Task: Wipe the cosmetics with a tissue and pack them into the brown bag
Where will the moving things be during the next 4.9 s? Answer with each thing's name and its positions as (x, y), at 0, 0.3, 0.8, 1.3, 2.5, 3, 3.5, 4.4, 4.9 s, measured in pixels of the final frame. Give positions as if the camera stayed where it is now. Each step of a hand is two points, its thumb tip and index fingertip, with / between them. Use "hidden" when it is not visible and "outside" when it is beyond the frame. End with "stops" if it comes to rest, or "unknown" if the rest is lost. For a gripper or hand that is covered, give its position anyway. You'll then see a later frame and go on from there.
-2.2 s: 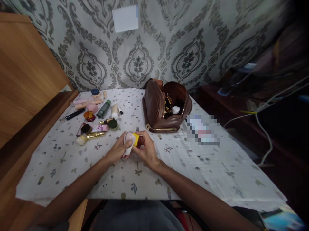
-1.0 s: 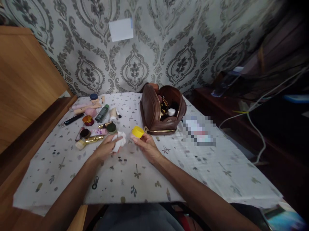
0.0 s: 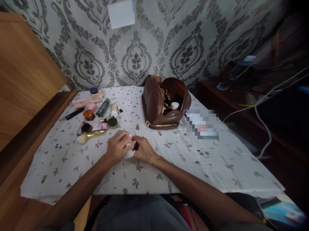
white tissue: (129, 151) (129, 154) (124, 148) hidden (126, 137) (124, 136) (125, 139) (124, 140) (125, 143)
small jar with yellow lid: (132, 145) (128, 143) (134, 134) (135, 140) (134, 135) (133, 131) (132, 133) (131, 135) (130, 139)
left hand: (133, 140)/(131, 144) (134, 146)/(134, 138) (125, 137)/(128, 124) unknown
right hand: (128, 150)/(130, 148) (128, 144)/(130, 145) (136, 129)/(132, 136) (140, 133)/(132, 139) (136, 128)/(132, 134) (133, 134)/(136, 130) (131, 139)/(132, 129) (132, 135)/(131, 133) (132, 133)/(132, 140)

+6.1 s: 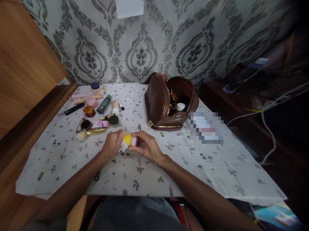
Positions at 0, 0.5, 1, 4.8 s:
small jar with yellow lid: (129, 140) (129, 143) (132, 136) (172, 114)
left hand: (125, 131)/(121, 142) (124, 129)/(120, 137) (125, 127)/(127, 137) unknown
right hand: (128, 149)/(129, 137) (129, 153)/(130, 140) (134, 140)/(134, 133) (167, 139)/(166, 143)

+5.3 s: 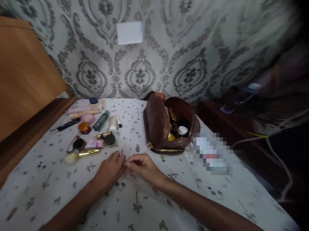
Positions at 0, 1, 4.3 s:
left hand: (123, 164)/(124, 163) (113, 150)/(110, 160) (145, 167)/(146, 168)
right hand: (126, 163)/(125, 170) (119, 155)/(119, 162) unknown

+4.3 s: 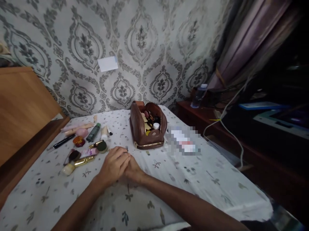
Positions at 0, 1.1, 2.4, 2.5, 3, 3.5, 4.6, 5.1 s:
white tissue: hidden (111, 156) (116, 167) (116, 167) (117, 167) (120, 155) (125, 151) (129, 157)
peach jar with navy lid: hidden (121, 152) (124, 158) (124, 156) (125, 159) (128, 159) (126, 162) (131, 161)
left hand: (128, 156)/(131, 158) (115, 150)/(118, 143) unknown

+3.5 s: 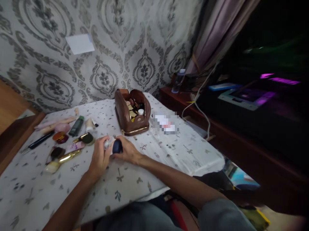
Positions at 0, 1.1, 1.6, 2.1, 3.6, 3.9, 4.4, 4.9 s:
white tissue: (107, 144) (112, 141) (117, 145) (113, 140) (112, 145) hidden hidden hidden
left hand: (108, 147)/(107, 138) (111, 141)/(111, 145) (115, 147)/(116, 146) (111, 136)/(109, 145) (115, 143)/(116, 141) (115, 147)/(113, 147) (113, 141)/(113, 143) (110, 132)/(111, 139)

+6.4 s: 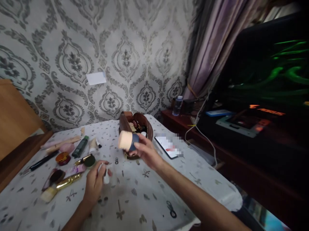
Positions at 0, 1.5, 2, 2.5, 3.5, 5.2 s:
white tissue: (105, 175) (112, 176) (112, 176) (112, 176) (89, 162) (98, 174)
peach jar with navy lid: (128, 141) (129, 118) (129, 117) (130, 116) (129, 120) (129, 120)
round pink container: (66, 148) (66, 148) (66, 148) (66, 148) (66, 148) (111, 174)
left hand: (104, 163)/(108, 165) (114, 169)/(115, 176) unknown
right hand: (134, 143)/(131, 138) (133, 122)/(130, 116) (129, 120)/(127, 117) (131, 117)/(130, 114) (101, 178)/(99, 179) (107, 185)/(107, 171)

